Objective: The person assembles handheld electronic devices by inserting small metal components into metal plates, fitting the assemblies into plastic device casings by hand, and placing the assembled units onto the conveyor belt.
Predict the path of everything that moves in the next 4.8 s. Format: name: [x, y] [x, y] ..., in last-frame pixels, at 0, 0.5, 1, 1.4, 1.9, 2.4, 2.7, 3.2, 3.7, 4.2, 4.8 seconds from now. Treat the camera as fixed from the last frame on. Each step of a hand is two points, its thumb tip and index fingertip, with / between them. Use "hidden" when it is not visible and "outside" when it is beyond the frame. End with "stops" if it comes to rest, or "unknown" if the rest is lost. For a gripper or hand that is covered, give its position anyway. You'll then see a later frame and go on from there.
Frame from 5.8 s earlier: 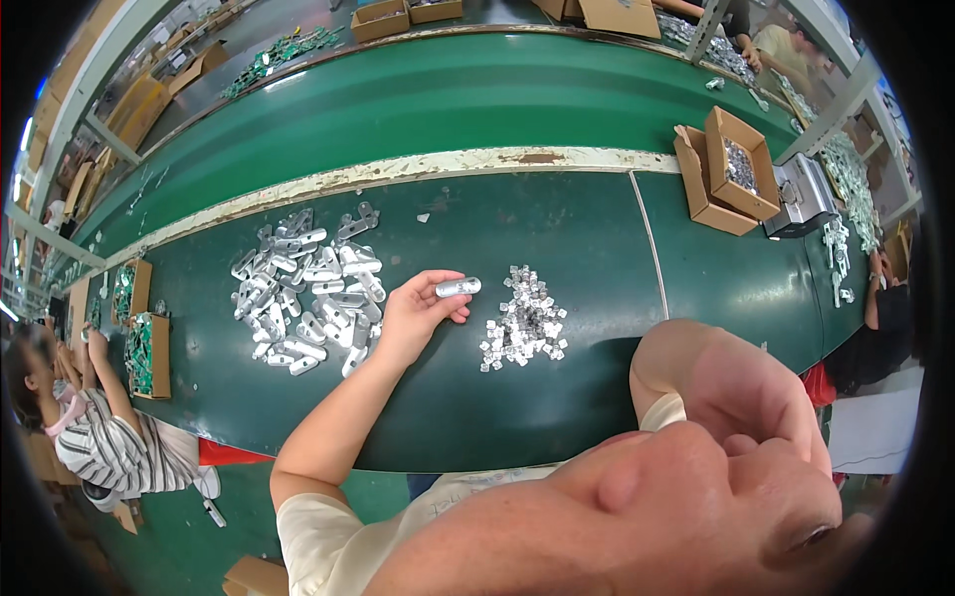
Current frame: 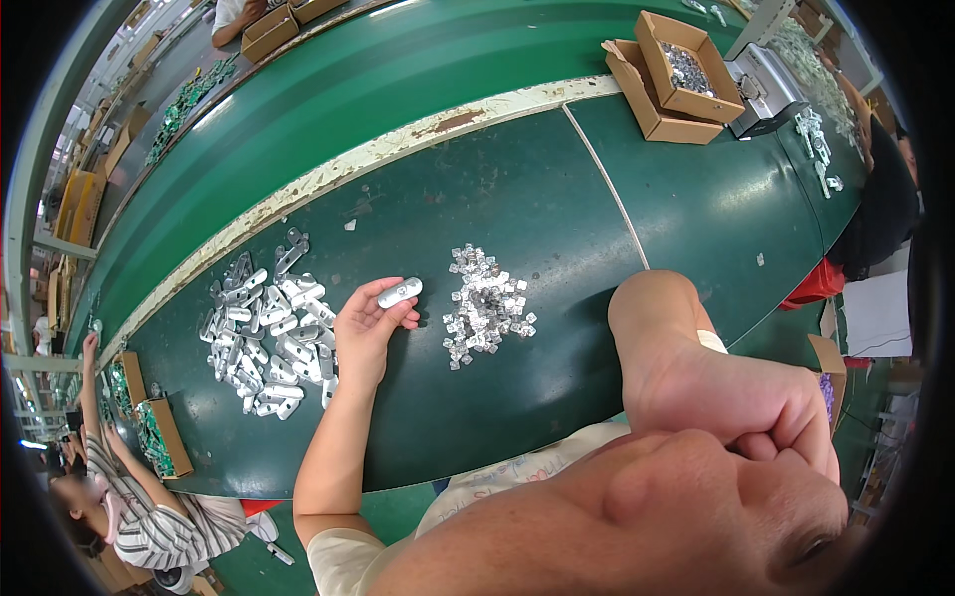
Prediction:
silver oval plate: hidden hidden hidden [398, 292] [403, 289] [407, 288] [413, 284] [415, 283] [414, 283] [411, 284] [429, 295]
pale green device casing: hidden hidden hidden hidden outside outside outside outside outside outside [419, 15]
right hand: [803, 480]/[794, 444] [811, 474]/[800, 428] [821, 470]/[804, 420] [840, 475]/[816, 424] [844, 491]/[810, 502] unknown

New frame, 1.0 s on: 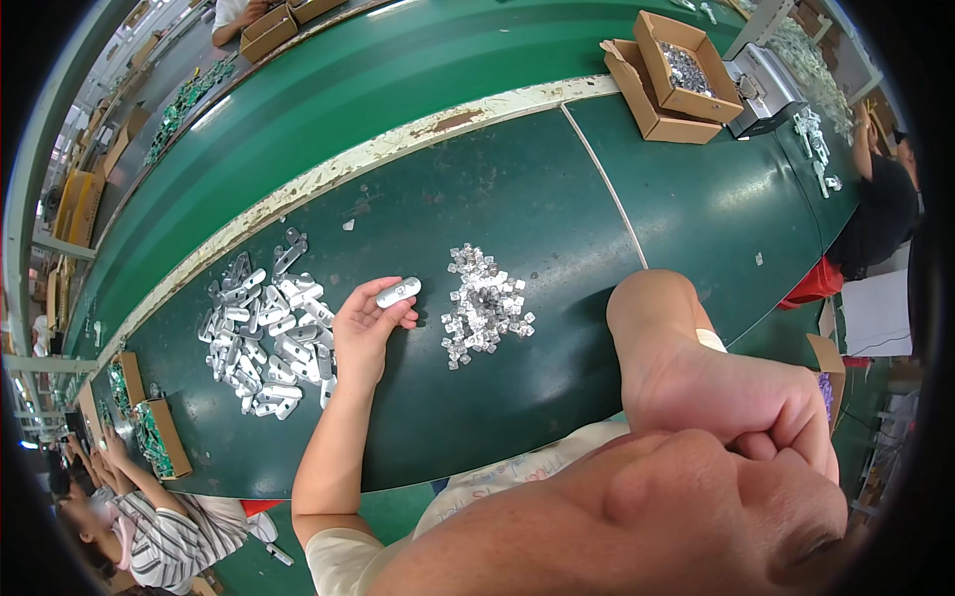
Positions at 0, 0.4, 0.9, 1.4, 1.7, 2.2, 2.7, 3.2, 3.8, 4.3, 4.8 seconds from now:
silver oval plate: hidden [397, 291] [401, 289] [406, 288] [411, 284] [413, 282] [412, 283] [410, 284] [427, 295] [412, 286] [384, 300]
pale green device casing: hidden hidden outside outside outside outside outside outside [417, 15] [399, 95] [388, 307]
right hand: [821, 468]/[803, 418] [839, 473]/[815, 422] [844, 489]/[810, 500] unknown

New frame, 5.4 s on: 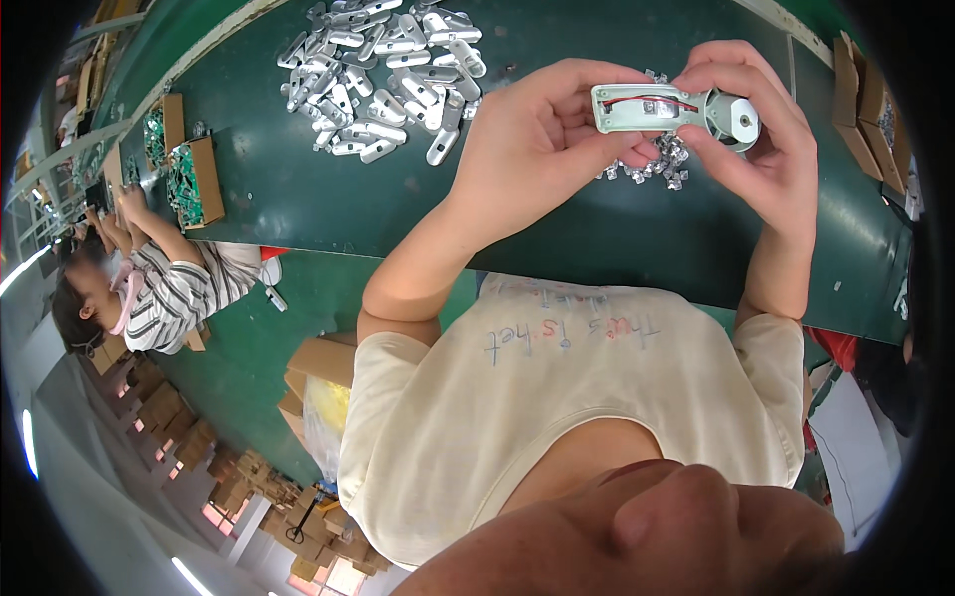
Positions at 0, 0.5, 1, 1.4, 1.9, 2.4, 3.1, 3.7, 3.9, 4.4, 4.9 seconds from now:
pale green device casing: [675, 113] [667, 117] [582, 62] hidden hidden hidden hidden outside outside hidden hidden
silver oval plate: [442, 145] [442, 145] [442, 145] [477, 117] [539, 75] [572, 86] [603, 104] [556, 50] [561, 57] [562, 49] [601, 86]
small square metal button: hidden hidden hidden hidden hidden [634, 98] [624, 102] [566, 54] [571, 60] [572, 53] [646, 89]
left hand: [634, 134]/[645, 87] [626, 117]/[633, 77] [571, 115]/[535, 75] [461, 150]/[447, 141] [548, 95]/[550, 79] [569, 102]/[580, 79] [614, 127]/[621, 89] [561, 75]/[560, 44] [562, 84]/[562, 53] [569, 75]/[563, 41] [605, 113]/[602, 67]
right hand: [694, 137]/[689, 88] [681, 135]/[683, 86] [600, 67]/[599, 45] outside [617, 131]/[625, 121] [643, 104]/[628, 81] [649, 138]/[641, 107] unknown

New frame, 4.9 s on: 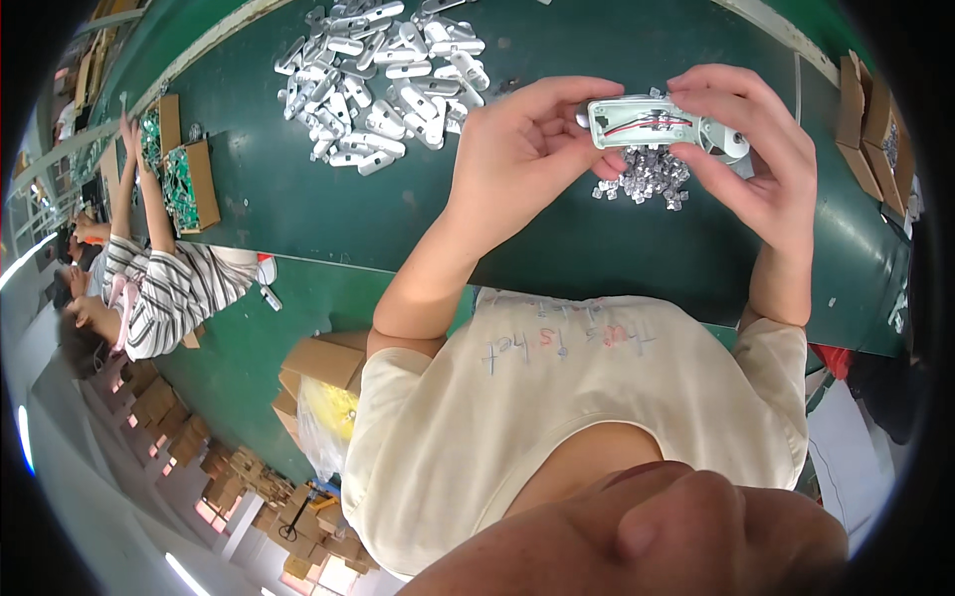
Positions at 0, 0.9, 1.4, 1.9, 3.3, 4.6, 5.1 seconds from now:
silver oval plate: [612, 116] [642, 136] [640, 135] hidden hidden hidden hidden
pale green device casing: [666, 125] [669, 139] [663, 138] [648, 143] hidden hidden outside
silver oval plate: hidden hidden hidden hidden [559, 89] [593, 86] [579, 91]
left hand: [613, 141]/[612, 91] [638, 166]/[639, 112] [632, 150]/[636, 110] [608, 140]/[598, 92] [544, 77]/[546, 65] [594, 104]/[590, 72] [581, 104]/[574, 79]
right hand: [684, 147]/[687, 102] [692, 166]/[696, 119] [689, 165]/[696, 118] [658, 160]/[658, 126] [647, 105]/[652, 97] outside unknown

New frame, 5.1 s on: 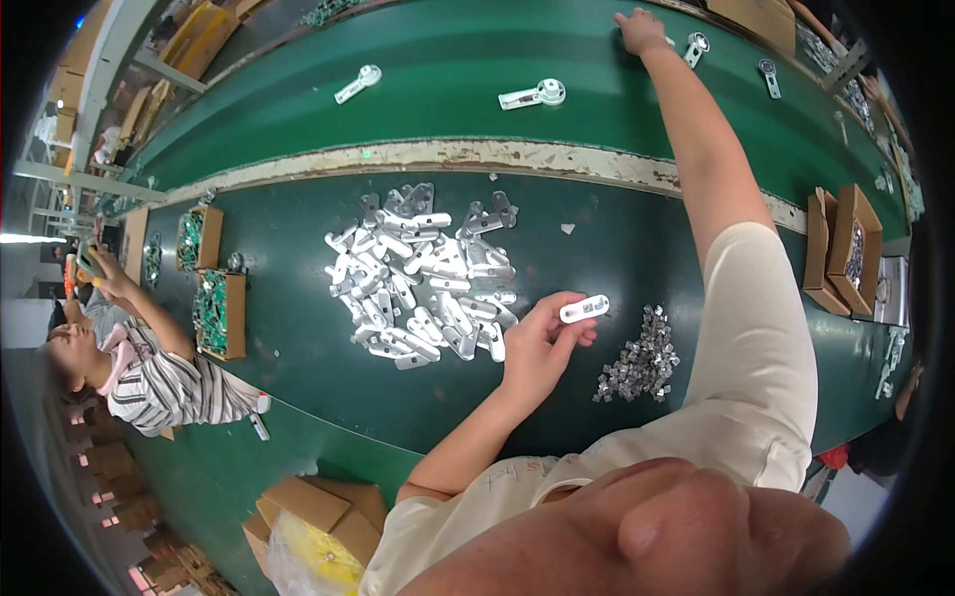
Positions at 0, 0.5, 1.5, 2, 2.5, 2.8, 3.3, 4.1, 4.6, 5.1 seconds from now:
silver oval plate: [583, 308] [600, 306] [633, 352] hidden hidden hidden hidden hidden hidden hidden
pale green device casing: hidden [690, 250] [652, 355] [615, 304] hidden hidden hidden hidden hidden hidden
left hand: [584, 320]/[580, 297] [600, 322]/[596, 291] [625, 360]/[629, 324] [591, 331]/[565, 292] [493, 306]/[491, 290] [511, 312]/[506, 298] [492, 287]/[486, 281] [583, 348]/[587, 332] [612, 334]/[605, 303] [622, 344]/[622, 317]
right hand: [611, 27]/[599, 5] [687, 275]/[720, 209] [652, 366]/[663, 333] [630, 292]/[632, 270] unknown

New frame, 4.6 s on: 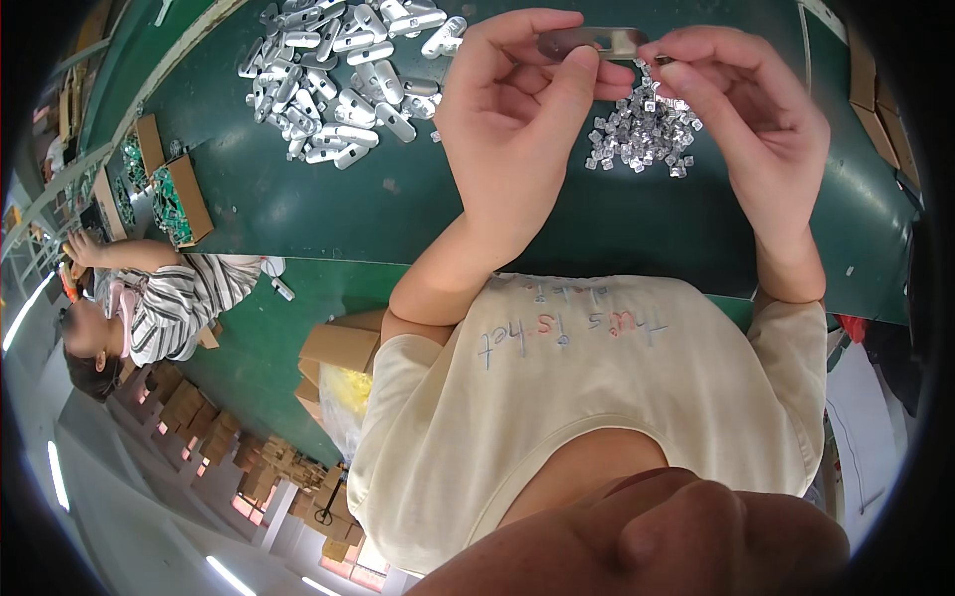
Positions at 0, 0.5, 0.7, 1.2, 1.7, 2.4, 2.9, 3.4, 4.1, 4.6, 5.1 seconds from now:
silver oval plate: [592, 43] [608, 62] [599, 71] [614, 74] [619, 65] [529, 48] [506, 55] [528, 55] [521, 37] [531, 54] [527, 53]
small square metal button: [664, 60] [632, 62] [633, 65] [635, 75] [630, 64] [537, 43] [515, 50] [543, 45] [542, 23] [543, 36] hidden
left hand: [584, 58]/[562, 13] [607, 77]/[599, 37] [608, 86]/[608, 49] [612, 90]/[607, 55] [610, 85]/[610, 38] [521, 82]/[502, 31] [519, 85]/[478, 23] [523, 80]/[505, 29] [522, 67]/[492, 22] [530, 71]/[507, 25] [532, 69]/[513, 24]
right hand: [682, 69]/[668, 35] [646, 84]/[638, 53] [634, 100]/[615, 60] [648, 94]/[653, 72] [674, 60]/[659, 43] outside outside [577, 56]/[554, 13] [579, 20]/outside [568, 46]/[553, 17] [547, 41]/[534, 4]

